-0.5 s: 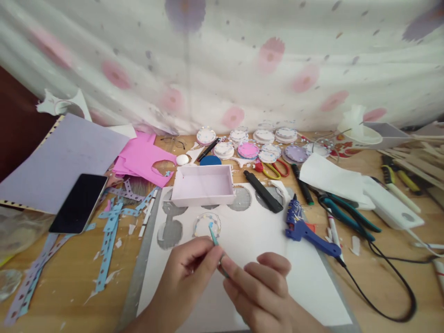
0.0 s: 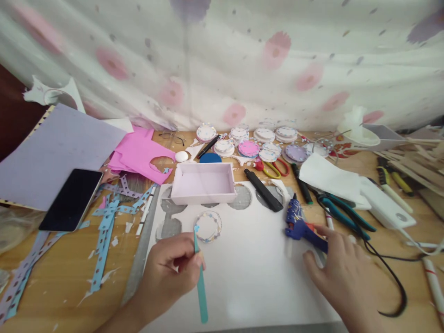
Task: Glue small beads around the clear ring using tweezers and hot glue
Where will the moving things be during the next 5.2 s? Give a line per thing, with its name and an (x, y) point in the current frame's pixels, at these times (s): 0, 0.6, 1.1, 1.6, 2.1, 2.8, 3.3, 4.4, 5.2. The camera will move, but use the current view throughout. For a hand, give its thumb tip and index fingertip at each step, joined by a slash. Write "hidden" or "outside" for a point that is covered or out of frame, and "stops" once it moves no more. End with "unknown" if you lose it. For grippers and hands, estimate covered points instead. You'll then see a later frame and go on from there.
teal tweezers: (200, 276) (203, 248) (208, 250) (208, 251) (208, 250) (208, 251) (204, 249) (243, 287) (259, 242)
blue hot glue gun: (300, 225) (343, 236) (257, 227) (260, 229) (261, 230) (259, 231) (280, 222) (298, 217) (298, 217)
small blue bead: (196, 228) (201, 216) (212, 222) (213, 226) (213, 225) (213, 225) (207, 219) (233, 233) (227, 225)
left hand: (199, 251)/(195, 278) (202, 232)/(197, 251) (207, 240)/(193, 249) (205, 241)/(193, 246) (206, 240)/(193, 244) (205, 242)/(193, 245) (206, 235)/(197, 249) (238, 251)/(222, 275) (218, 241)/(220, 210)
right hand: (311, 245)/(312, 227) (306, 226)/(327, 231) (250, 233)/(255, 217) (248, 230)/(256, 218) (248, 229)/(256, 219) (247, 228)/(256, 221) (267, 219)/(275, 210) (241, 269)/(239, 285) (253, 230)/(261, 238)

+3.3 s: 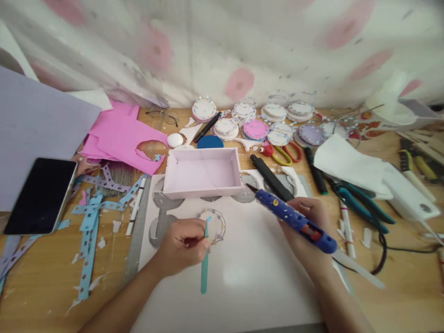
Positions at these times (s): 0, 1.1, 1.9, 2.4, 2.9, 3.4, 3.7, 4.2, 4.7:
teal tweezers: (205, 256) (258, 315) (276, 253) (268, 259) (262, 263) (263, 264) (265, 264) (267, 259) (268, 251)
blue hot glue gun: (293, 218) (311, 210) stops
small blue bead: (208, 219) (248, 258) (236, 232) (230, 235) (228, 230) stops
left hand: (206, 238)/(196, 258) (251, 269)/(232, 304) (220, 242)/(223, 207) (219, 246)/(217, 211) (215, 237)/(217, 213) (216, 239)/(217, 213) (217, 240)/(218, 214) stops
right hand: (279, 216)/(290, 207) (253, 287)/(252, 309) (267, 237)/(278, 247) (257, 243)/(268, 253) (247, 252)/(264, 260) (248, 251)/(266, 265) (249, 251)/(268, 263) (257, 245)/(267, 254) (261, 239)/(270, 248)

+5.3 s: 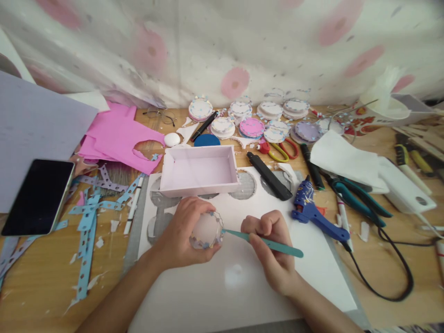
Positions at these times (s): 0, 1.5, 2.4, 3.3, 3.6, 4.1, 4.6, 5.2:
teal tweezers: (264, 242) (302, 232) (284, 260) (207, 268) (209, 260) (205, 263) (282, 298) (269, 253)
pale pink rectangular box: (199, 170) (198, 172) (201, 183) (200, 181) (200, 182) (200, 181) (199, 176) (198, 173)
small lavender bead: hidden hidden hidden hidden hidden hidden (231, 241) (239, 226)
left hand: (214, 241)/(218, 211) (202, 231)/(197, 189) (202, 253)/(199, 209) (204, 259)/(201, 205) (203, 255)/(201, 205) (205, 257)/(200, 203) (209, 253)/(199, 196) (192, 239)/(215, 207)
right hand: (256, 231)/(265, 237) (291, 220)/(296, 225) (273, 253)/(282, 257) (210, 267)/(210, 288) (208, 254)/(207, 272) (207, 258)/(207, 278) (266, 289)/outside (263, 245)/(282, 268)

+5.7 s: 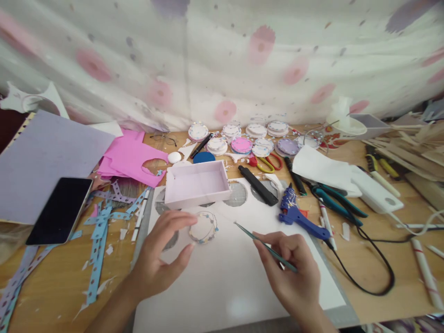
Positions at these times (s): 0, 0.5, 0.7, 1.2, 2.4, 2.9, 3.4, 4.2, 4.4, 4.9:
teal tweezers: (266, 247) (270, 242) (265, 239) (263, 237) (257, 267) (262, 270) (204, 281) (196, 259) (199, 250) (199, 249)
blue hot glue gun: (291, 210) (291, 210) (291, 210) (291, 210) (291, 210) (291, 210) (291, 210) (310, 211) (301, 212) (255, 219)
small lavender bead: (234, 222) (244, 219) (244, 219) (234, 218) (210, 243) (215, 237) (191, 241) (193, 213) (199, 210) (204, 215)
left hand: (186, 242)/(197, 224) (192, 257)/(202, 262) (190, 255)/(200, 265) (199, 243)/(209, 250) (206, 246)/(218, 253) (206, 247)/(214, 256) (207, 251)/(205, 285) (199, 228)/(198, 255) (206, 224)/(200, 247) (209, 229)/(197, 248)
right hand: (259, 242)/(285, 265) (263, 236)/(283, 258) (262, 233)/(273, 246) (258, 233)/(283, 252) (249, 261)/(285, 282) (250, 265)/(271, 283) (262, 265)/(257, 278) (302, 216)/(314, 210) (281, 211)/(293, 208) (245, 224)/(251, 213)

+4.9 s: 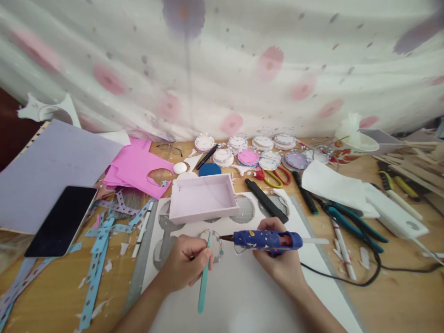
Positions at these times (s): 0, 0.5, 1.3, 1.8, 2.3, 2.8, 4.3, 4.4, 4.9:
teal tweezers: (205, 273) (206, 277) (208, 279) (208, 279) (208, 279) (204, 278) (282, 271) (283, 257) (269, 251)
blue hot glue gun: (265, 240) (269, 239) (268, 241) (266, 242) (266, 243) (306, 235) (310, 233) stops
small lavender bead: (210, 233) (214, 236) (216, 240) (217, 241) (217, 241) (211, 235) (246, 229) (246, 227) (233, 235)
left hand: (216, 249)/(203, 272) (212, 256)/(204, 279) (212, 259)/(193, 281) (213, 259)/(193, 280) (211, 258)/(193, 279) (207, 256)/(193, 285) (200, 247)/(212, 270) (191, 243)/(202, 249) (220, 256)/(216, 219)
right hand: (255, 246)/(261, 234) (256, 242)/(265, 229) (255, 243)/(264, 230) (254, 244)/(264, 230) (255, 245)/(265, 233) (288, 234)/(302, 228) (267, 254)/(285, 276) (273, 246)/(288, 259) (264, 239)/(274, 250)

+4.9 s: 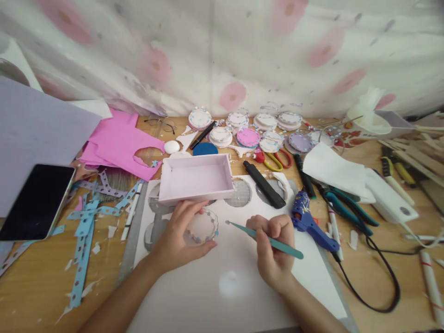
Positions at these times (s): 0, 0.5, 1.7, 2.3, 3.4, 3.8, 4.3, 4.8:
teal tweezers: (265, 240) (257, 247) (255, 249) (256, 246) (255, 246) (254, 248) (256, 247) (263, 241)
clear beaded ring: (203, 227) (202, 236) stops
small blue bead: (216, 233) (216, 245) (215, 249) stops
small lavender bead: (228, 222) (220, 235) stops
left hand: (212, 241)/(210, 204) (212, 251)/(211, 221) (211, 252)/(210, 225) (211, 255)/(210, 225) stops
right hand: (261, 228)/(271, 239) (251, 236)/(261, 245) (251, 239)/(261, 248) (252, 237)/(262, 245) (253, 237)/(262, 245) (251, 239)/(261, 247) (253, 237)/(262, 245) (260, 231)/(270, 240)

